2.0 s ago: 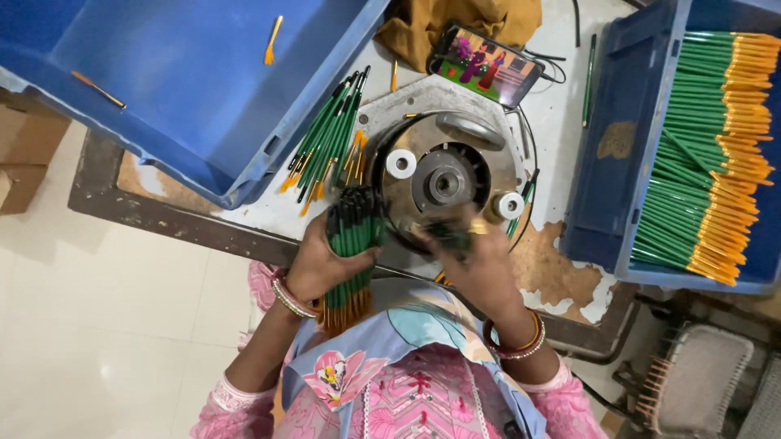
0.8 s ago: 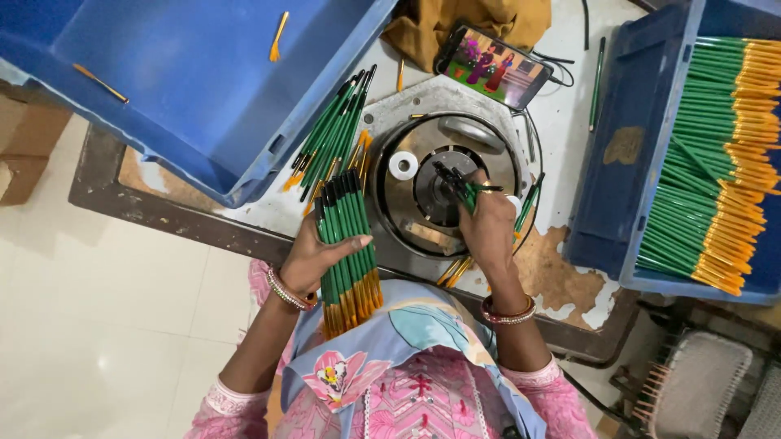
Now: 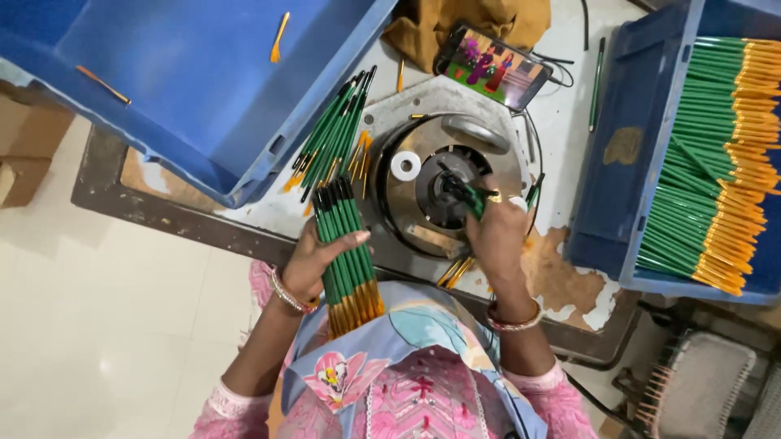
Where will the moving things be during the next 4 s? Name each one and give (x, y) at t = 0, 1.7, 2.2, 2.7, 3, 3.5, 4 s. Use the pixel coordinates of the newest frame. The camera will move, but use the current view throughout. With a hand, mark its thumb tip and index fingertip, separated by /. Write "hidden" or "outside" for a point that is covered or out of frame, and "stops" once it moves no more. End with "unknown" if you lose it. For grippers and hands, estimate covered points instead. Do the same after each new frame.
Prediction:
large bundle of green paintbrushes: (347, 255) hidden (343, 272) (377, 285) (473, 339) (484, 347) (492, 354)
small bunch of green paintbrushes: (470, 195) (686, 190) hidden hidden hidden hidden hidden
right hand: (478, 207)/(492, 183) (658, 200)/(678, 172) (636, 161)/(685, 102) (672, 160)/(700, 127) (479, 303)/(497, 222) (495, 302)/(507, 250) (506, 310)/(521, 266)

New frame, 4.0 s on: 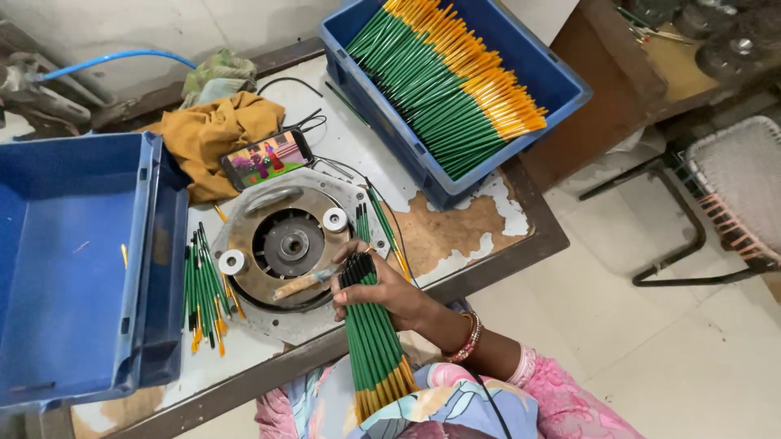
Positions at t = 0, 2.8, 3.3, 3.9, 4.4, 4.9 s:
large bundle of green paintbrushes: (372, 338) (377, 298) (377, 295) (373, 319) (284, 349) (292, 332)
right hand: (342, 299)/(339, 261) (354, 287)/(357, 258) (353, 282)/(355, 256) (347, 267)/(351, 241) (226, 345)/(208, 302) (295, 306)/(301, 286)

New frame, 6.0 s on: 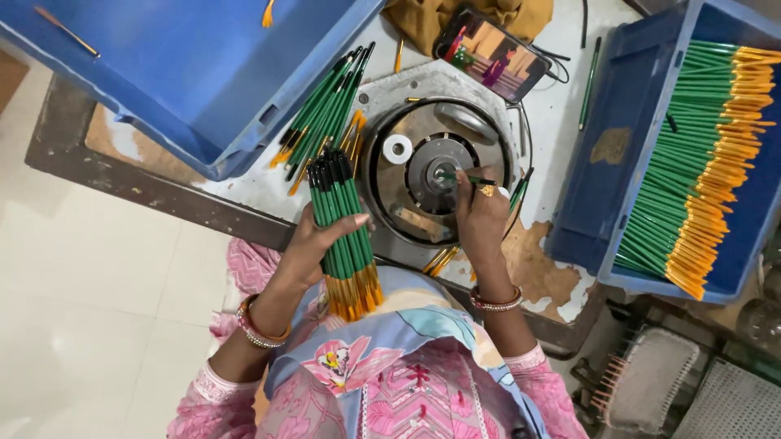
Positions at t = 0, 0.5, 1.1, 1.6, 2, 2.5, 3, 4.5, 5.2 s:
large bundle of green paintbrushes: (343, 237) (369, 246) (346, 241) (343, 245) (352, 249) (340, 236) (343, 237) (343, 241) (339, 253)
small bunch of green paintbrushes: (470, 180) (424, 231) (474, 187) (467, 183) (433, 230) (504, 200) (462, 182) (460, 180) (562, 234)
left hand: (361, 223)/(358, 206) (397, 256)/(388, 221) (357, 223)/(356, 208) (358, 226)/(354, 211) (377, 258)/(373, 220) (359, 226)/(353, 212) (360, 223)/(355, 210) (363, 231)/(356, 224) (356, 223)/(356, 213)
right hand: (461, 177)/(466, 176) (446, 226)/(455, 219) (482, 195)/(485, 190) (456, 178)/(466, 176) (428, 234)/(437, 214) (494, 204)/(496, 194) (456, 189)/(464, 176) (456, 188)/(465, 167) (525, 204)/(527, 201)

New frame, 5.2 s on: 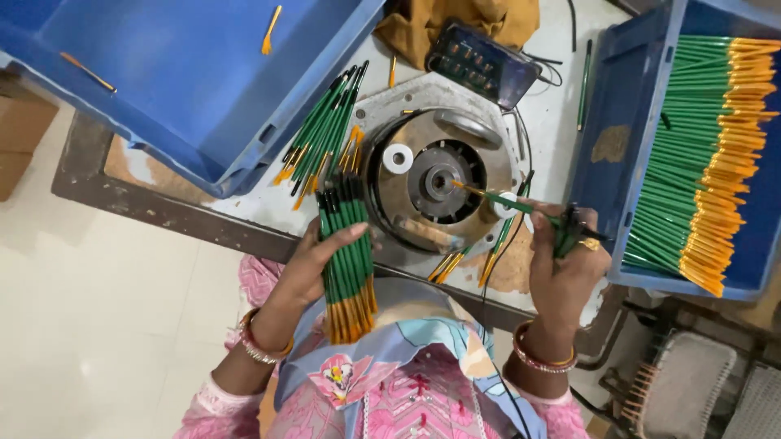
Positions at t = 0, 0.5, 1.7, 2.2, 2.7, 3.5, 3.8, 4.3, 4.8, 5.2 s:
large bundle of green paintbrushes: (347, 257) (344, 249) (343, 246) (345, 254) (368, 262) (342, 246) (342, 247) (353, 256) (349, 248) (348, 242)
small bunch of green paintbrushes: (565, 228) (465, 185) (469, 185) (463, 183) (444, 249) (465, 186) (460, 184) (468, 236) (471, 193) (467, 188)
left hand: (361, 228)/(361, 218) (360, 227)/(356, 215) (357, 225)/(350, 213) (366, 237)/(363, 227) (394, 278)/(394, 234) (362, 233)/(357, 227) (362, 234)/(357, 228) (380, 256)/(369, 215) (367, 234)/(360, 216) (363, 234)/(356, 218)
right hand: (526, 200)/(527, 197) (461, 196)/(468, 180) (464, 197)/(468, 175) (462, 190)/(470, 174) (427, 257)/(431, 237) (466, 201)/(473, 175) (457, 192)/(467, 176) (451, 235)/(458, 223) (467, 197)/(470, 177) (459, 197)/(470, 176)

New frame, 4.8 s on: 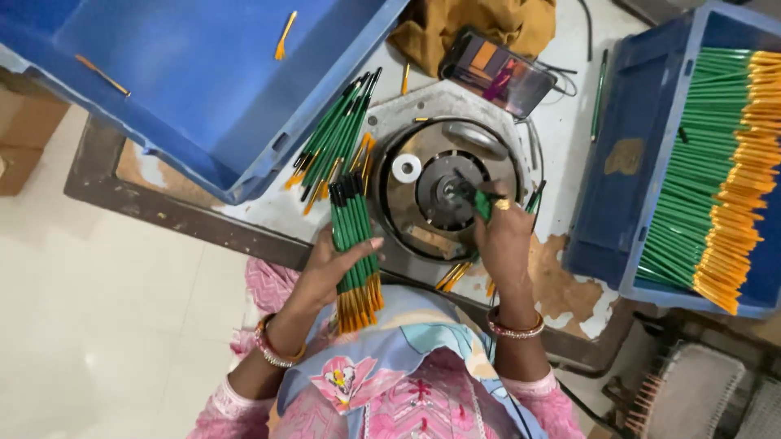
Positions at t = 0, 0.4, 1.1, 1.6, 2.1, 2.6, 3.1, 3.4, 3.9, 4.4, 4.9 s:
small bunch of green paintbrushes: (480, 200) (476, 195) (577, 218) (473, 190) (495, 196) (594, 230) (475, 189) (469, 187) (467, 243) (473, 196) (466, 191)
left hand: (374, 239)/(367, 221) (370, 239)/(364, 223) (366, 236)/(360, 220) (366, 228)/(358, 213) (371, 247)/(365, 232) (382, 234)/(376, 219) (370, 231)/(361, 224) (371, 237)/(362, 225) (390, 264)/(384, 242) (377, 241)/(371, 223) (365, 240)/(360, 229)
right hand: (475, 204)/(480, 184) (468, 203)/(479, 183) (537, 210)/(546, 207) (473, 203)/(484, 178) (471, 208)/(486, 207) (539, 211)/(544, 210) (473, 201)/(488, 177) (463, 200)/(479, 179) (447, 241)/(464, 235) (472, 205)/(480, 184) (466, 203)/(479, 183)

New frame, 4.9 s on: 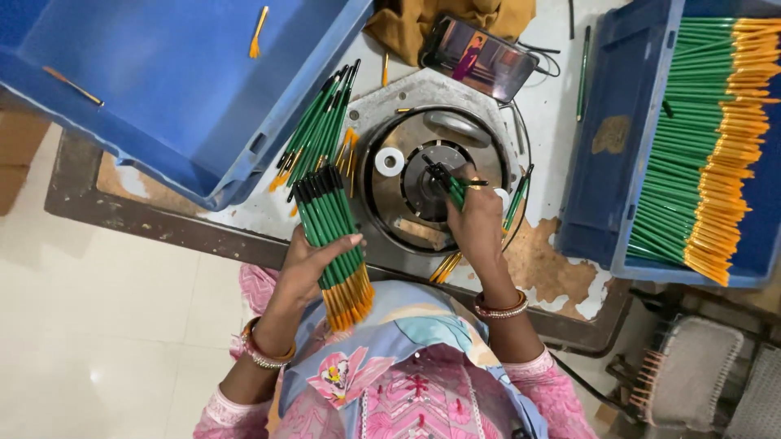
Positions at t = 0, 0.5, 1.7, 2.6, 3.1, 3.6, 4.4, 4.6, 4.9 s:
large bundle of green paintbrushes: (333, 248) (345, 249) (350, 260) (338, 247) (353, 263) (343, 246) (337, 255) (348, 264) (342, 245)
small bunch of green paintbrushes: (453, 185) (538, 214) (426, 245) (459, 186) (479, 228) (576, 226) (456, 187) (449, 241) (542, 207)
left hand: (354, 240)/(349, 229) (372, 251)/(363, 233) (374, 265)/(366, 246) (357, 231)/(348, 223) (374, 266)/(370, 254) (357, 239)/(353, 227) (356, 243)/(352, 231) (374, 268)/(362, 257) (367, 244)/(358, 229)
right hand: (454, 197)/(465, 176) (486, 216)/(497, 209) (418, 232)/(433, 221) (457, 196)/(466, 178) (433, 214)/(448, 196) (520, 198)/(532, 199) (458, 199)/(471, 171) (429, 241)/(433, 214) (493, 206)/(508, 201)

